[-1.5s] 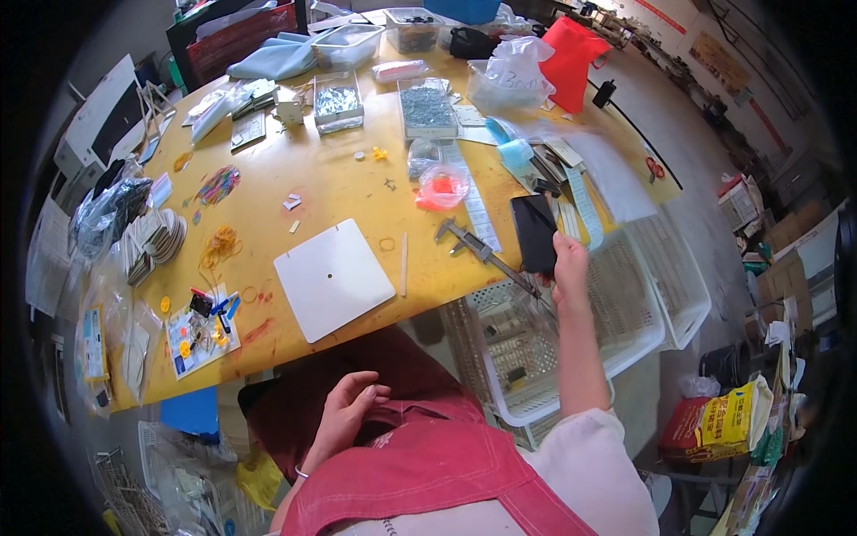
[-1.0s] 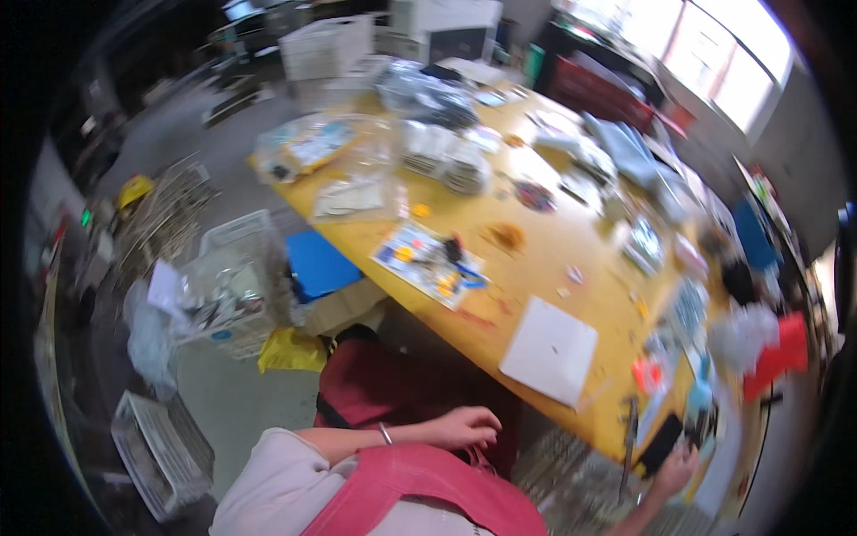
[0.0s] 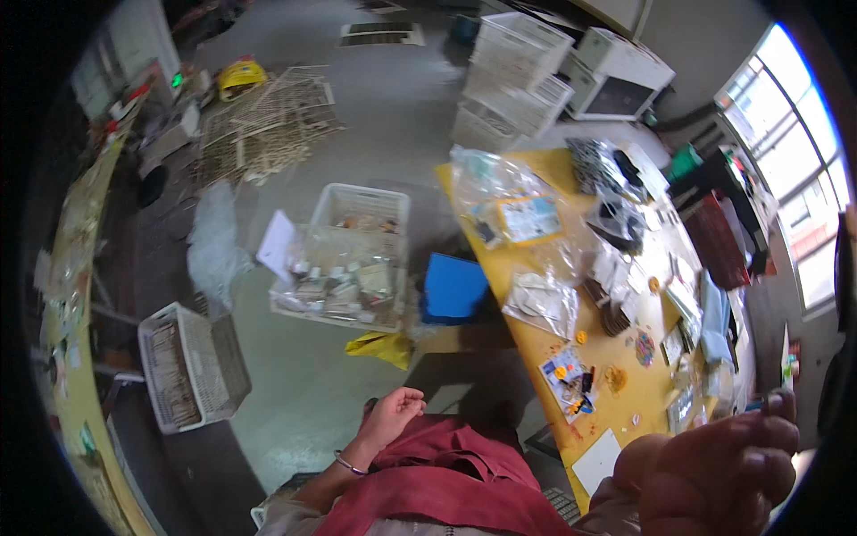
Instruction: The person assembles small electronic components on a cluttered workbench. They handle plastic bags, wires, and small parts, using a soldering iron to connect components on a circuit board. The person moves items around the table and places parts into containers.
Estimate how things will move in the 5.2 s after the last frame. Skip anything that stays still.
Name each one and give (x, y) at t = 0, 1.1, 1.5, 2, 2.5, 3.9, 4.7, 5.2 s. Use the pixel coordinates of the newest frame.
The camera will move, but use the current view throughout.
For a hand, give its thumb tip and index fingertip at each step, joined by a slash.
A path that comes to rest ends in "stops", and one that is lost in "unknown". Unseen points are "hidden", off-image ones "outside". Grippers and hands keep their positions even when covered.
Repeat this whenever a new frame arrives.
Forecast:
left hand: (418, 402)/(422, 395) (198, 440)/(201, 431) unknown
right hand: outside/(749, 514) (78, 284)/(83, 286) (60, 368)/(64, 367) (55, 337)/(59, 340) (140, 438)/(142, 437) (209, 268)/(209, 269) (97, 310)/(98, 311) (78, 324)/(79, 321)

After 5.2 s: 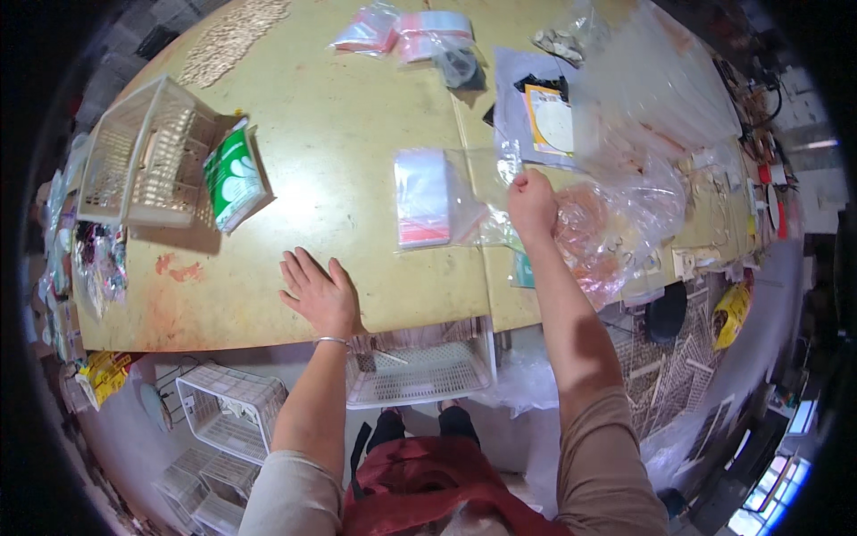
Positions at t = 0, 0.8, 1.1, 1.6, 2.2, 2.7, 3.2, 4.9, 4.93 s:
large clear bag of rubber bands: (609, 230) (609, 230) (609, 230) (609, 230) (609, 230) (598, 236) (606, 246) outside outside
left hand: (333, 263)/(296, 250) (328, 263)/(294, 251) (329, 265)/(294, 252) (332, 267)/(296, 253) (330, 264)/(294, 252) (327, 261)/(294, 250) (328, 258)/(295, 246) outside outside
right hand: (511, 185)/(519, 181) (506, 186)/(518, 186) (512, 177)/(499, 173) (467, 205)/(468, 197) (529, 183)/(530, 180) (650, 237)/(651, 226) (668, 242)/(671, 237) outside outside

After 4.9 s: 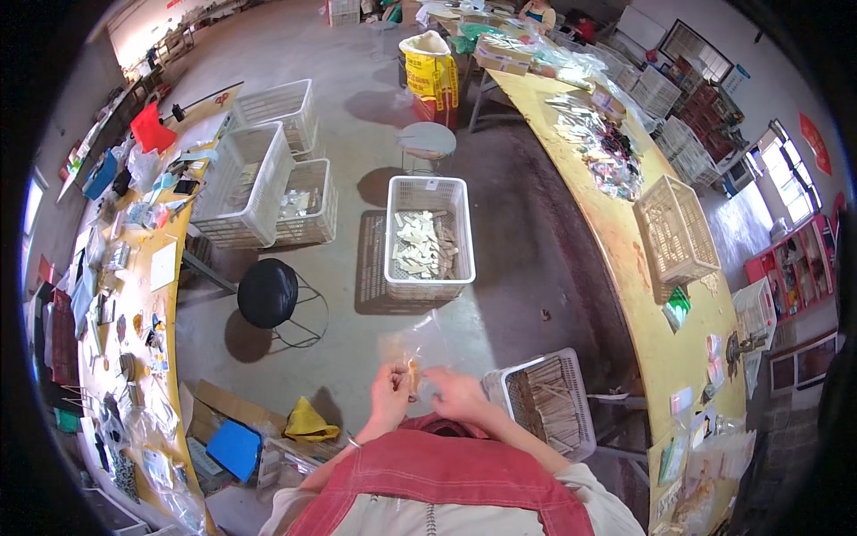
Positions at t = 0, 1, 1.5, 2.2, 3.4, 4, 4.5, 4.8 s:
large clear bag of rubber bands: (412, 359) (290, 328) (258, 346) (195, 328) (186, 295) (185, 295) (180, 297) (176, 297)
bunch of yellow rubber bands: hidden hidden (135, 324) (135, 324) (140, 317) (143, 319) (125, 312) (135, 292)
left hand: (408, 378)/(404, 370) (292, 349)/(287, 349) (262, 364)/(261, 365) (179, 353)/(186, 354) (146, 324)/(140, 320) (149, 322)/(147, 319) (130, 314)/(131, 311) (145, 301)/(145, 292)
right hand: (436, 395)/(433, 378) (334, 358)/(330, 352) (305, 328)/(312, 306) (207, 309)/(209, 314) (189, 276)/(191, 280) (189, 277)/(190, 283) (186, 282)/(188, 286) (182, 285)/(184, 289)

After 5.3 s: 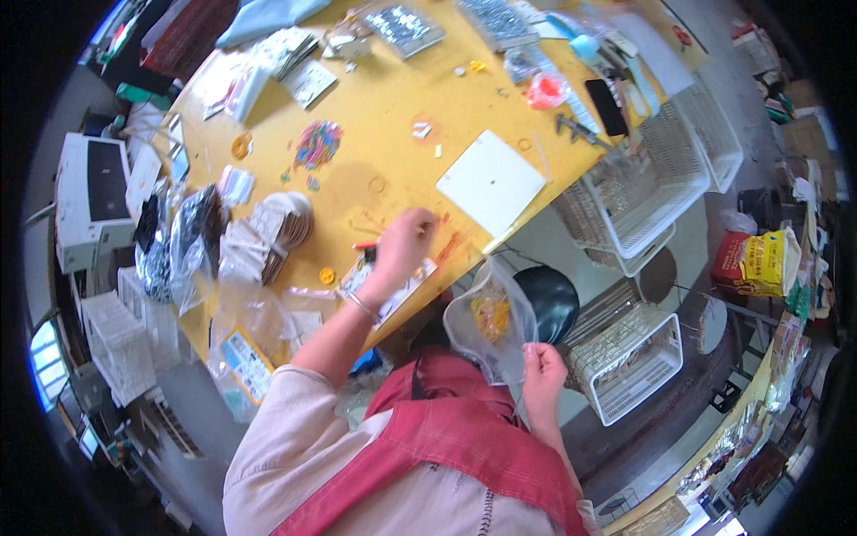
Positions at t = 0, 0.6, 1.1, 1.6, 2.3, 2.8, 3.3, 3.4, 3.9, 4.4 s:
large clear bag of rubber bands: (490, 322) (505, 324) (507, 325) (516, 324) (520, 324) (527, 331) (543, 345) (545, 353) (558, 412) (571, 424)
left hand: (436, 237)/(436, 229) (379, 183)/(374, 185) (372, 184)/(367, 179) (369, 186)/(364, 183) (515, 143)/(511, 138) (516, 150)/(511, 148) (541, 355)/(543, 343) (540, 367)/(544, 353) (547, 386)/(556, 355) (572, 388)/(583, 375)
right hand: (529, 349)/(524, 352) (538, 353)/(533, 355) (541, 357)/(535, 358) (546, 356)/(540, 358) (550, 360)/(545, 361) (555, 367)/(549, 371) (563, 370)/(557, 370) (566, 378)/(559, 378) (581, 424)/(573, 426) (601, 448)/(596, 447)

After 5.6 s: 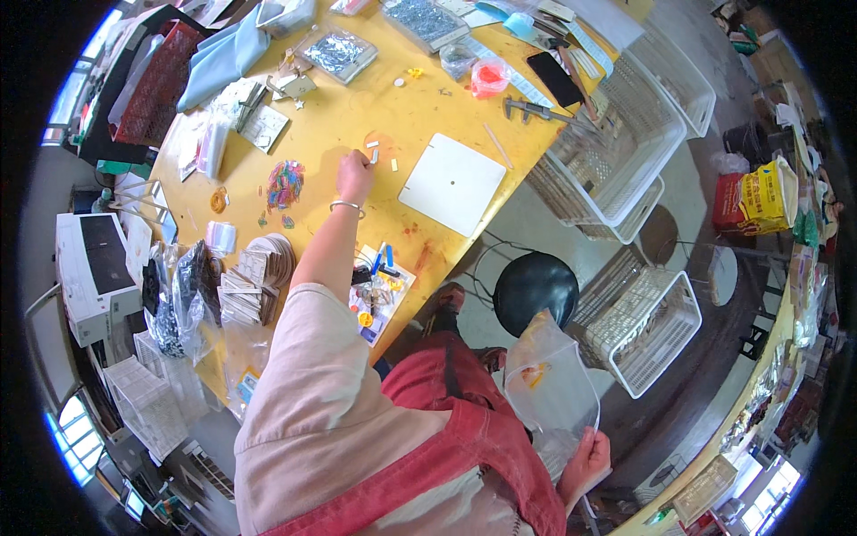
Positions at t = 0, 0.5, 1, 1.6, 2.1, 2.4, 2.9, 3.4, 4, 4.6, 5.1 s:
large clear bag of rubber bands: (549, 382) (577, 398) (607, 466) (604, 513) (617, 528) outside outside outside hidden hidden hidden
small clear zip bag: hidden hidden hidden hidden hidden outside outside (604, 529) (633, 470) (635, 368) (582, 301)
small pale wooden piece: hidden hidden hidden hidden hidden hidden hidden (655, 509) (595, 488) (483, 423) (415, 342)
left hand: (367, 165)/(366, 163) (379, 174)/(383, 178) (588, 385)/(587, 381) (621, 466)/(627, 461) (642, 505)/(642, 506) (673, 517)/(674, 514) (641, 497)/(642, 494) (656, 511)/(662, 503) (594, 487)/(602, 479) (485, 424)/(483, 413) (414, 344)/(410, 341)
right hand: (590, 433)/(583, 437) (589, 440)/(586, 442) (592, 464)/(588, 459) (593, 516)/(589, 512) (571, 527)/(572, 523) outside outside (606, 529)/(604, 527) (639, 468)/(632, 469) (643, 372)/(640, 367) (591, 309)/(592, 298)

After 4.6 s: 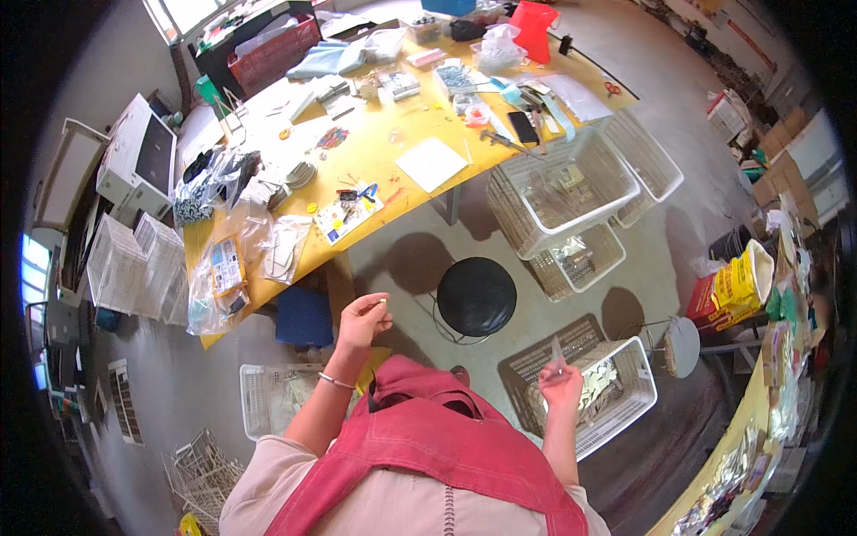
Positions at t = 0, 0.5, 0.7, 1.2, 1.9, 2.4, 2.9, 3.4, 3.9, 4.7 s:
small clear zip bag: (556, 359) (507, 273) (499, 254) (483, 188) (477, 179) (481, 189) (473, 175) (460, 190) (481, 182) (477, 185)
small pale wooden piece: (383, 301) (364, 220) (370, 206) (384, 177) (400, 145) stops
left hand: (384, 304)/(387, 297) (362, 221)/(361, 222) (363, 201)/(361, 203) (384, 164)/(383, 164) (443, 160)/(442, 152) (471, 182)/(469, 184) (473, 191)/(471, 190) (463, 197)/(462, 203) (468, 186)/(470, 191) (467, 191)/(461, 190)
right hand: (565, 365)/(561, 359) (513, 280)/(516, 274) (509, 255)/(511, 251) (484, 174)/(485, 174) (489, 165)/(486, 164) (496, 187)/(494, 188) (479, 187)/(481, 187) (466, 203)/(469, 204) (478, 196)/(480, 196) (490, 175)/(492, 175)

